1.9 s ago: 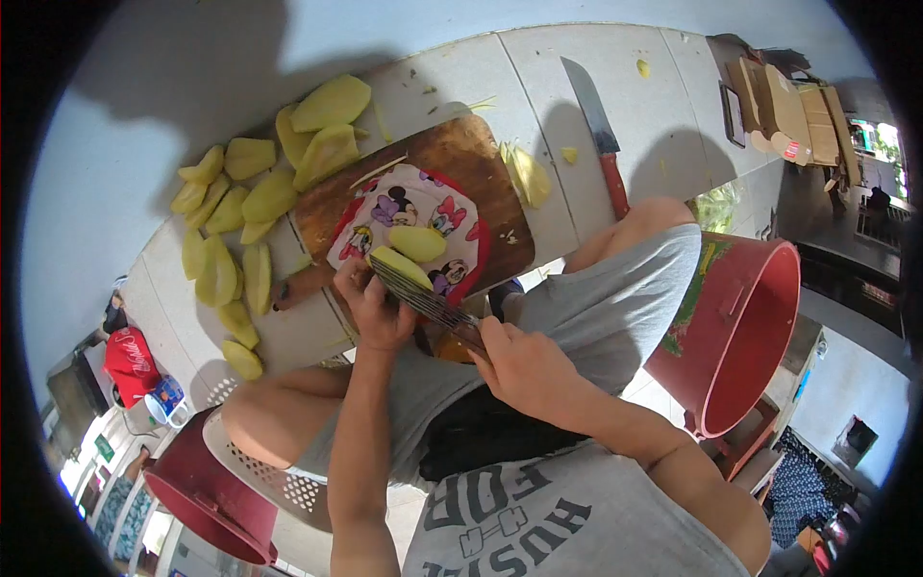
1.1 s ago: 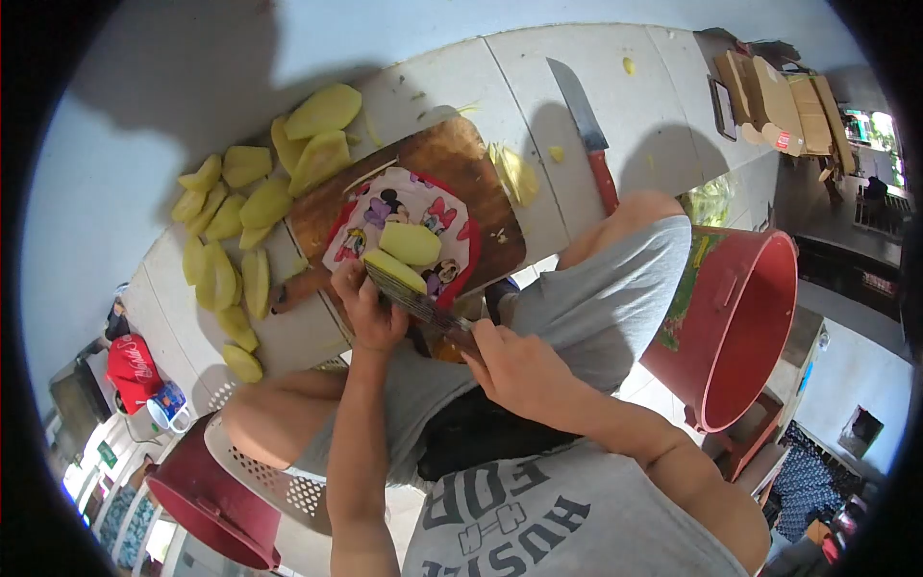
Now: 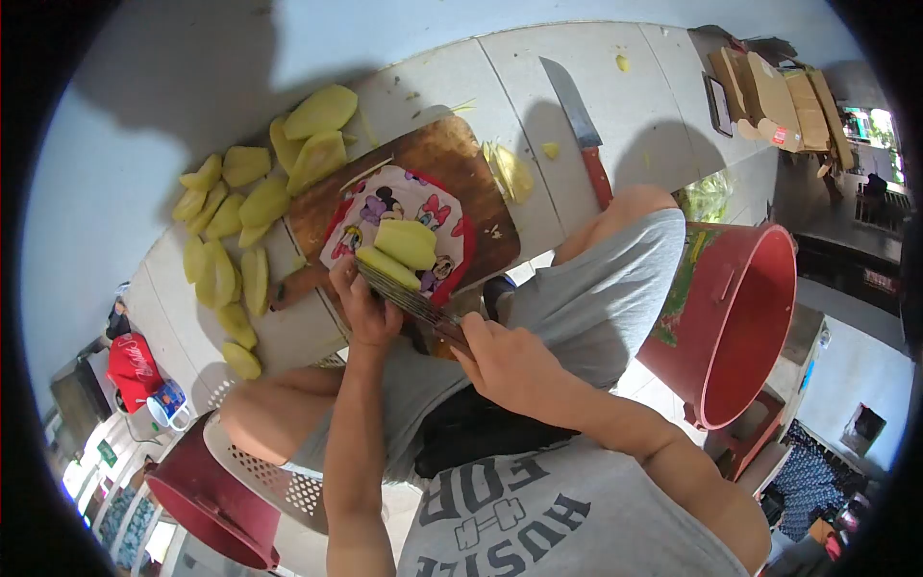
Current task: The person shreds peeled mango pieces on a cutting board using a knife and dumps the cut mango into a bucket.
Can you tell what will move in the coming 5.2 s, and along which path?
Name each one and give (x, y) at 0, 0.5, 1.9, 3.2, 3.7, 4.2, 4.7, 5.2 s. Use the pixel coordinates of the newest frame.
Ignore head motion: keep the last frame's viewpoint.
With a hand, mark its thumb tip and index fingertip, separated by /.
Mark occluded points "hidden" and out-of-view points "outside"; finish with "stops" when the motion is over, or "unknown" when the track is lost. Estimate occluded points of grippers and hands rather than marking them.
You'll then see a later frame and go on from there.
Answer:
wavy-blade knife with brown handle: (415, 304) (405, 287) (446, 271) (476, 264) (448, 266) (418, 258) (409, 263) (428, 266)
left hand: (391, 285)/(374, 261) (394, 282)/(369, 257) (399, 274)/(378, 253) (433, 282)/(430, 249) (400, 294)/(392, 259) (403, 296)/(402, 261) (399, 293)/(400, 265) (397, 292)/(402, 261)
right hand: (457, 351)/(475, 336) (440, 331)/(456, 315) (481, 330)/(499, 314) (512, 327)/(527, 305) (473, 306)/(491, 287) (451, 301)/(466, 278) (457, 302)/(467, 275) (460, 300)/(474, 281)

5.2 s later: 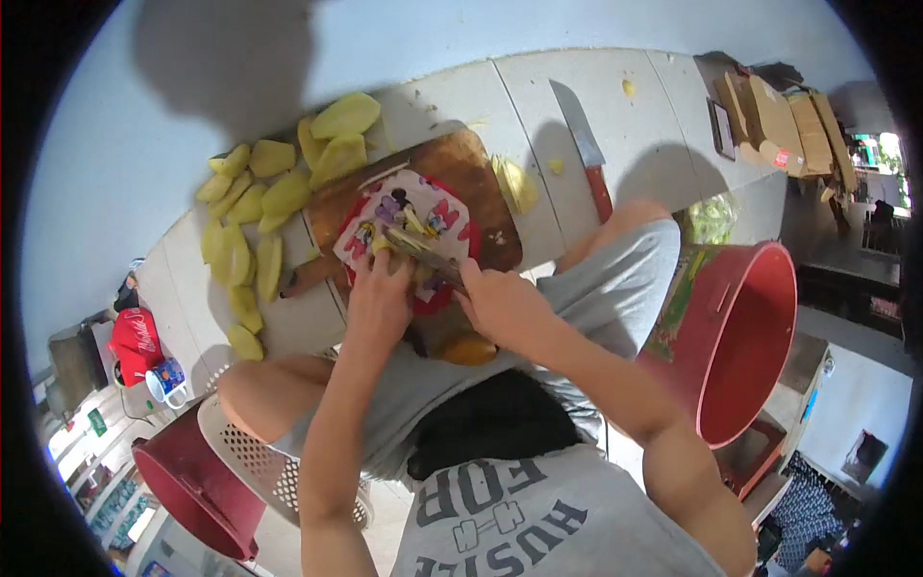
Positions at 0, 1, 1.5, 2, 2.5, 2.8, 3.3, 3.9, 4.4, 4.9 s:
wavy-blade knife with brown handle: (433, 261) (420, 264) (426, 263) (423, 266) (427, 277) (426, 277) (425, 270) (425, 278) stops
right hand: (460, 296)/(475, 279) (457, 298)/(472, 283) (458, 298)/(471, 281) (454, 298)/(465, 280) (457, 309)/(470, 292) (453, 306)/(465, 288) (454, 304)/(467, 289) (450, 311)/(462, 292) stops

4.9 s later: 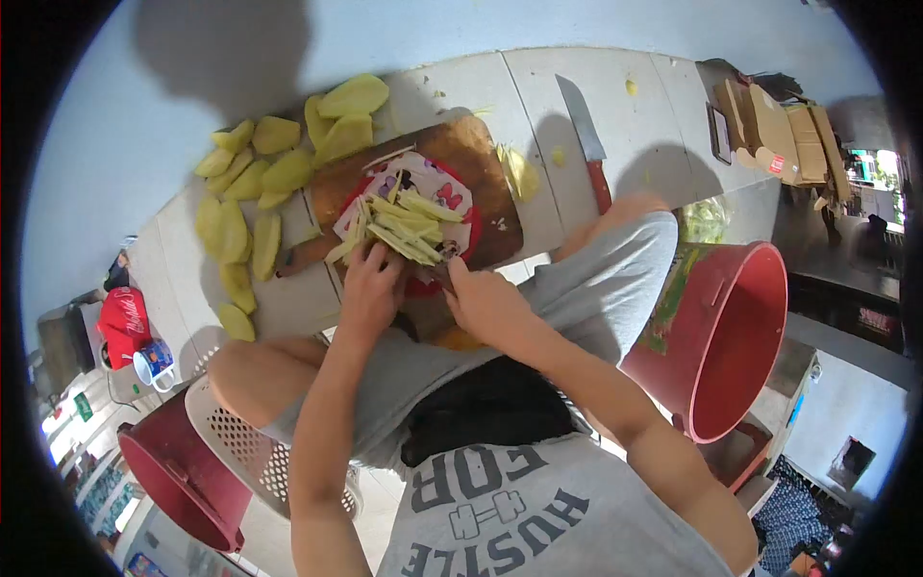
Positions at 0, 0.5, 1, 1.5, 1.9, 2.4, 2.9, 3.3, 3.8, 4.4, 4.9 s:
wavy-blade knife with brown handle: (430, 265) (431, 265) (428, 270) (422, 277) (424, 278) (425, 276) (421, 276) (423, 278) (419, 273) (439, 259) (472, 253)
left hand: (402, 272)/(405, 254) (397, 278)/(398, 261) (397, 276)/(399, 260) (391, 278)/(395, 259) (391, 277)/(398, 257) (388, 275)/(393, 258) (387, 275)/(391, 260) (387, 275)/(391, 261) (388, 273)/(389, 262) (385, 259)/(382, 246) (410, 302)/(438, 269)
right hand: (447, 295)/(460, 280) (448, 296)/(461, 280) (446, 295)/(457, 279) (446, 305)/(460, 289) (446, 311)/(460, 295) (444, 302)/(458, 288) (443, 306)/(457, 291) (444, 309)/(459, 295) (442, 313)/(457, 297) (461, 300)/(476, 283) (491, 305)/(483, 267)

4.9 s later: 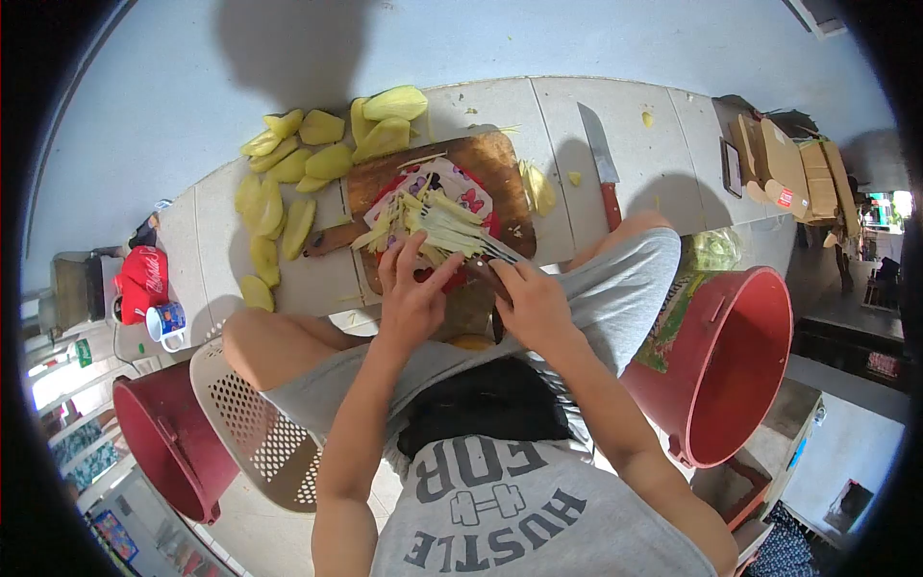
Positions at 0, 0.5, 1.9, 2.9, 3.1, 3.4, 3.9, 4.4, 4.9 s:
wavy-blade knife with brown handle: (487, 248) (489, 257) (462, 152) (701, 140) (825, 246) (823, 326) (810, 321) (783, 276) (569, 220)
red-edged Minnie Mouse cloth: (431, 219) (431, 219) (426, 228) (592, 214) (716, 271) (723, 332) (727, 326) (618, 220) (434, 206)
peeled mango piece: (430, 225) (432, 216) (423, 223) (643, 232) (766, 293) (757, 358) (759, 377) hidden hidden
left hand: (426, 286)/(455, 256) (414, 262)/(451, 225) (381, 253)/(373, 250) (534, 213)/(542, 203) (707, 258)/(711, 254) (752, 328)/(751, 328) (767, 315)/(767, 317) (639, 199)/(653, 189) (367, 221)/(370, 212)
right hand: (501, 298)/(497, 261) (511, 304)/(501, 273) (480, 205)/(483, 181) (682, 227)/(710, 198) (782, 306)/(807, 293) (789, 360)/(803, 357) (779, 355)/(792, 350) (752, 331)/(772, 320) (587, 287)/(606, 257)

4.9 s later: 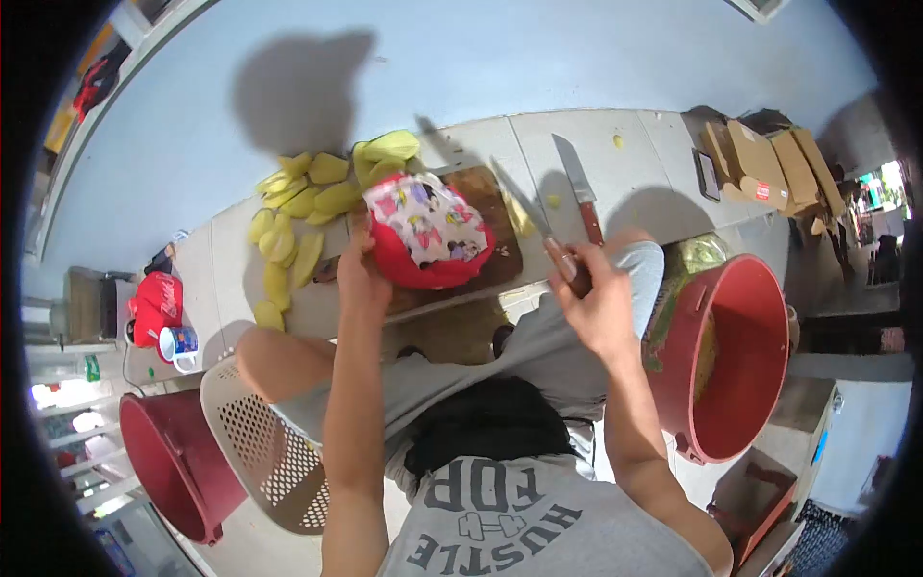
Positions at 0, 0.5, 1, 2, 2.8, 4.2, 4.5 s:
wavy-blade knife with brown handle: (537, 219) (434, 245) (432, 247) (438, 249) (444, 247) (431, 263) (425, 258)
peeled mango piece: (337, 198) (337, 198) (340, 194) (407, 252) (423, 252) (413, 258) (415, 260)
left hand: (370, 238)/(373, 231) (322, 258)/(315, 247) (343, 209)/(337, 180) (421, 270)/(397, 242) (424, 257)/(413, 242) (414, 272)/(404, 249) (414, 271)/(400, 248)
right hand: (560, 276)/(573, 247) (456, 282)/(467, 269) (457, 289)/(467, 275) (458, 292)/(470, 284) (461, 290)/(471, 281) (451, 306)/(467, 295) (444, 293)/(457, 285)

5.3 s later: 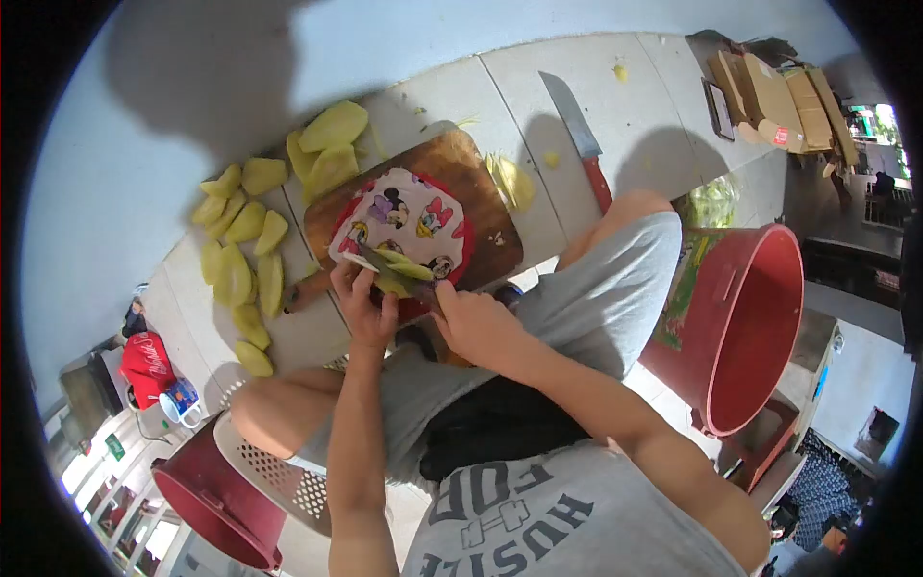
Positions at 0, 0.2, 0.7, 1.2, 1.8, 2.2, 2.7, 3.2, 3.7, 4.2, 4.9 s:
wavy-blade knife with brown handle: (398, 277) (404, 286) (401, 278) (405, 299) (403, 293) (400, 296) (405, 284) (410, 249) (420, 187) (414, 169) (431, 191)
left hand: (393, 291)/(373, 263) (393, 289)/(373, 264) (396, 292)/(372, 265) (396, 291)/(373, 264) (393, 289)/(372, 262) (392, 291)/(367, 262) (391, 286)/(369, 263) (389, 283)/(370, 260) (431, 280)/(407, 240) (432, 286)/(403, 238) (421, 288)/(392, 248)
right hand: (433, 317)/(448, 303) (442, 332)/(458, 315) (437, 322)/(451, 306) (450, 348)/(466, 332) (440, 336)/(456, 321) (444, 343)/(462, 329) (434, 320)/(447, 305) (451, 313)/(468, 288) (450, 248)/(457, 219) (440, 241)/(448, 211) (440, 236)/(446, 195)

